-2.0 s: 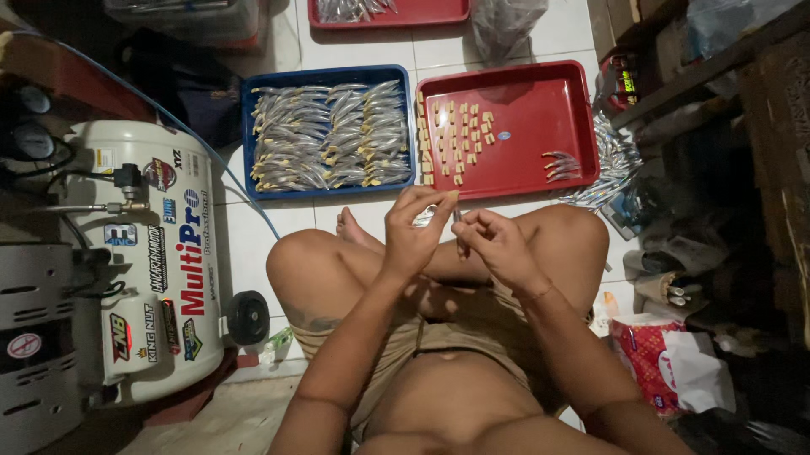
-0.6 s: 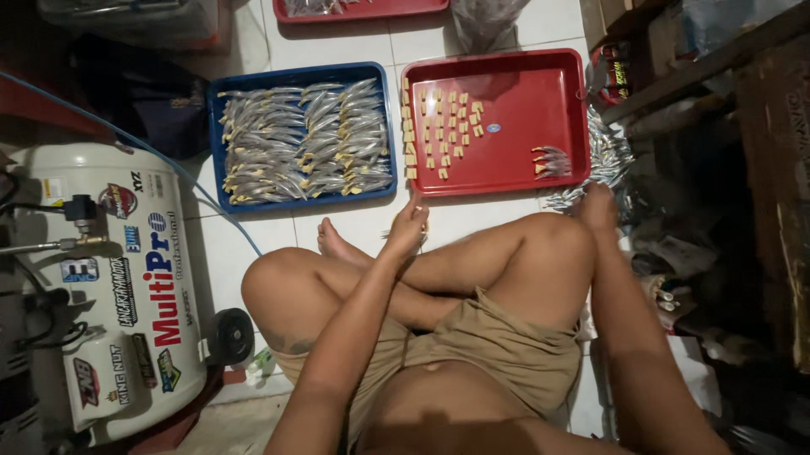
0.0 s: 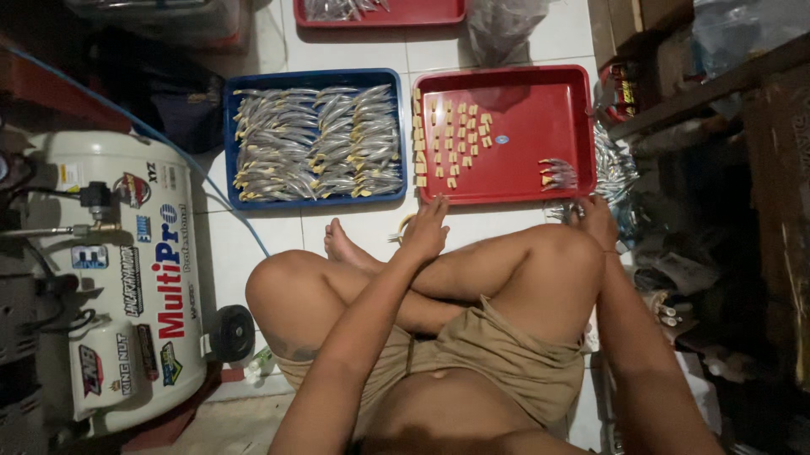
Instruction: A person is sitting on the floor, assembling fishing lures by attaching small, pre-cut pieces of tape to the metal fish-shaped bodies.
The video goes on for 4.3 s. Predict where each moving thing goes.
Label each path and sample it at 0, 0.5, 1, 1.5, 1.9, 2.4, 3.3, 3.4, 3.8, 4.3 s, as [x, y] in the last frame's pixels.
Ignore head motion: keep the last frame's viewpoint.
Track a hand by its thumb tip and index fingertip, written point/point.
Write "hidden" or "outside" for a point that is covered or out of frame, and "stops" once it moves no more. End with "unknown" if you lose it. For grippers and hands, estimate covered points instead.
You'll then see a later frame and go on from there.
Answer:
translucent plastic bag: [504, 28] outside outside outside [525, 2] outside outside stops
handful of silver lure bodies: hidden hidden hidden hidden hidden outside [544, 112] [538, 107] stops
left hand: [452, 233]/[451, 202] [446, 225]/[444, 194] [407, 204]/[400, 191] [412, 208]/[405, 194] [406, 199]/[401, 187] [407, 196]/[403, 183] [412, 201]/[407, 192] stops
right hand: [569, 212]/[571, 202] outside [487, 6]/[490, 8] [491, 2]/[491, 12] [522, 25]/outside outside [528, 92]/[543, 84] [531, 92]/[539, 75] [517, 140]/[532, 135] [476, 89]/[474, 87]

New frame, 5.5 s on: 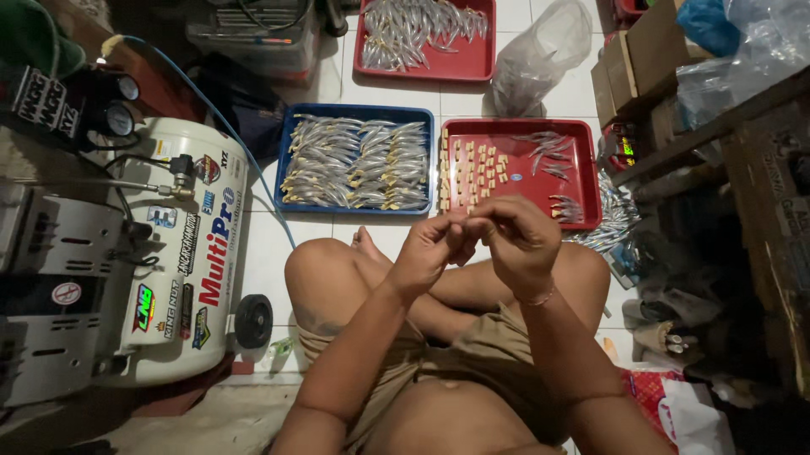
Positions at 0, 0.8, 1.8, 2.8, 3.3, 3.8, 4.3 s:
silver fish-shaped lure: [461, 227] [469, 245] [451, 225] [475, 235] [451, 226] [440, 222] [425, 222]
left hand: [468, 232]/[483, 234] [468, 239]/[486, 248] [456, 233]/[453, 202] [478, 252]/[478, 222] [442, 220]/[455, 199] [431, 217]/[441, 208] [417, 216]/[429, 212]
right hand: [474, 222]/[479, 219] [487, 233]/[491, 227] [620, 270]/[630, 271] [496, 229]/[493, 215] [617, 260]/[623, 257] [610, 234]/[615, 243] [467, 216]/[476, 205]

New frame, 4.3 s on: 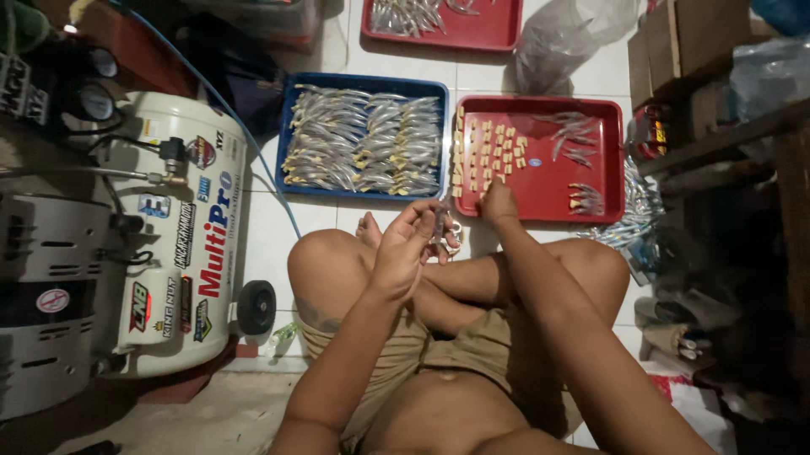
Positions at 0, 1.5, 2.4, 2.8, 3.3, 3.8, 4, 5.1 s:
silver fish-shaped lure: [439, 225] [482, 265] [476, 265] [478, 253] [469, 237] [466, 246] [463, 237] [477, 239]
small yellow tape piece: [486, 193] [509, 259] [504, 259] [505, 241] [498, 231] [499, 232] [495, 224] [505, 232]
left hand: [431, 218]/[444, 213] [483, 249]/[492, 259] [483, 248]/[486, 258] [483, 242]/[487, 241] [480, 239]/[479, 230] [488, 242]/[483, 235] [485, 243]/[478, 232] [488, 240]/[485, 230]
right hand: [481, 203]/[492, 192] [497, 241]/[497, 233] [496, 237]/[503, 194] [524, 242]/[528, 206] [500, 240]/[501, 242] [497, 226]/[491, 232] [515, 221]/[532, 203] [493, 235]/[498, 235]

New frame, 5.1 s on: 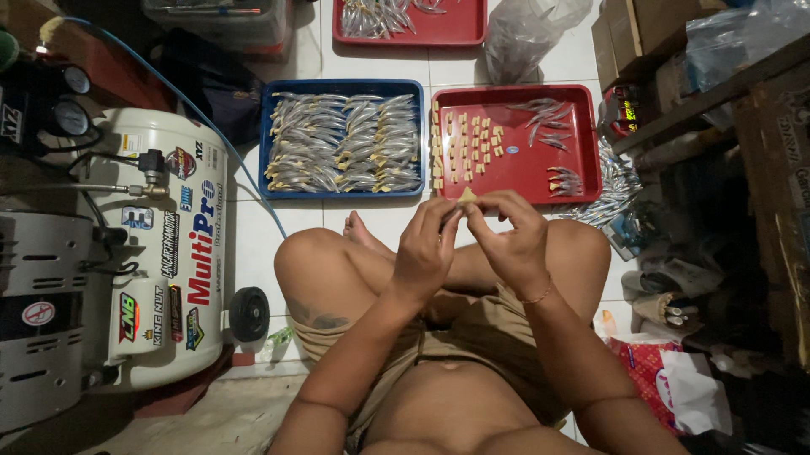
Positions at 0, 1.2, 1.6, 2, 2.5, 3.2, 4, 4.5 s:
silver fish-shaped lure: [452, 217] [449, 218] [455, 235] [451, 235] [457, 235] [451, 224] [290, 160] hidden
small yellow tape piece: [467, 197] [465, 201] [472, 201] [472, 204] [469, 206] [440, 199] hidden hidden
left hand: [461, 217]/[458, 208] [468, 224]/[463, 213] [458, 217]/[466, 219] [451, 219]/[467, 224] [458, 221]/[464, 217] [443, 217]/[447, 212] [277, 151]/[277, 147] [325, 142]/[321, 135]
right hand: [467, 212]/[472, 212] [472, 198]/[466, 209] [465, 212]/[470, 192] [484, 187]/[466, 197] [474, 202]/[474, 204] [455, 240]/[452, 233] [540, 143]/[545, 133] [530, 130]/[549, 133]

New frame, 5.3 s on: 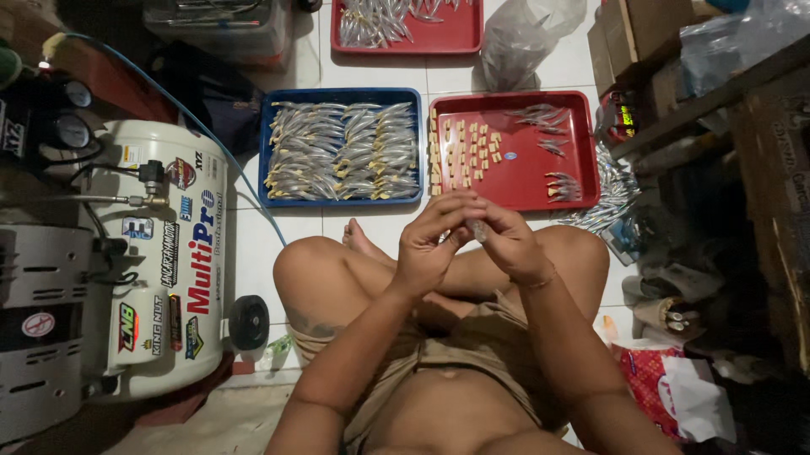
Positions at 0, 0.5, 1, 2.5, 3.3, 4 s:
silver fish-shaped lure: [476, 229] [457, 225] [438, 205] [465, 254] [467, 251] [460, 258]
small yellow tape piece: hidden hidden hidden [498, 175] [479, 211] [468, 222]
left hand: [478, 237]/[484, 217] [463, 235]/[470, 221] [441, 212]/[442, 200] [454, 258]/[467, 256] [462, 243]/[478, 245] [459, 244]/[473, 246]
right hand: [469, 228]/[456, 223] [466, 237]/[471, 229] [445, 189]/[451, 183] [496, 177]/[506, 159] [480, 217]/[483, 203] [465, 228]/[465, 218]

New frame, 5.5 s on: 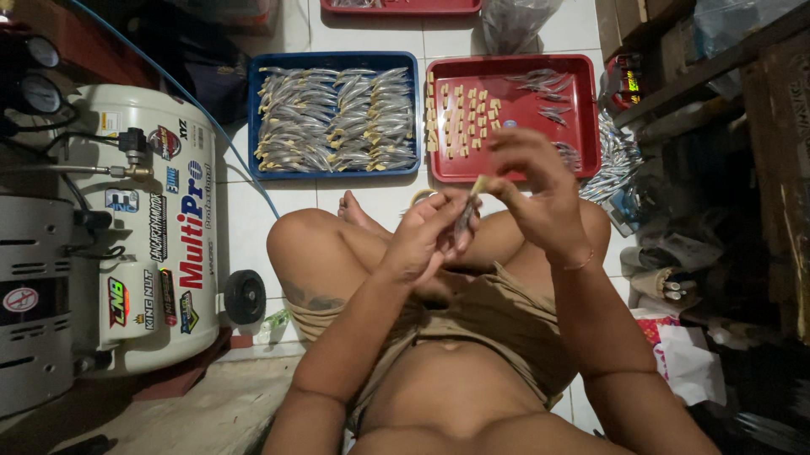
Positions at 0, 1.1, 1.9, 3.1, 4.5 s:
silver fish-shaped lure: [466, 216] [445, 199] [453, 202] [458, 200] [453, 216]
small yellow tape piece: [478, 186] [462, 170] [475, 174] [476, 175] [475, 182]
left hand: [463, 207]/[471, 205] [468, 205]/[459, 193] [475, 208]/[468, 194] [469, 208]/[466, 195] [453, 200]/[471, 211]
right hand: [485, 188]/[493, 166] [479, 174]/[475, 167] [491, 174]/[489, 179] [479, 189]/[484, 192] [488, 168]/[474, 179]

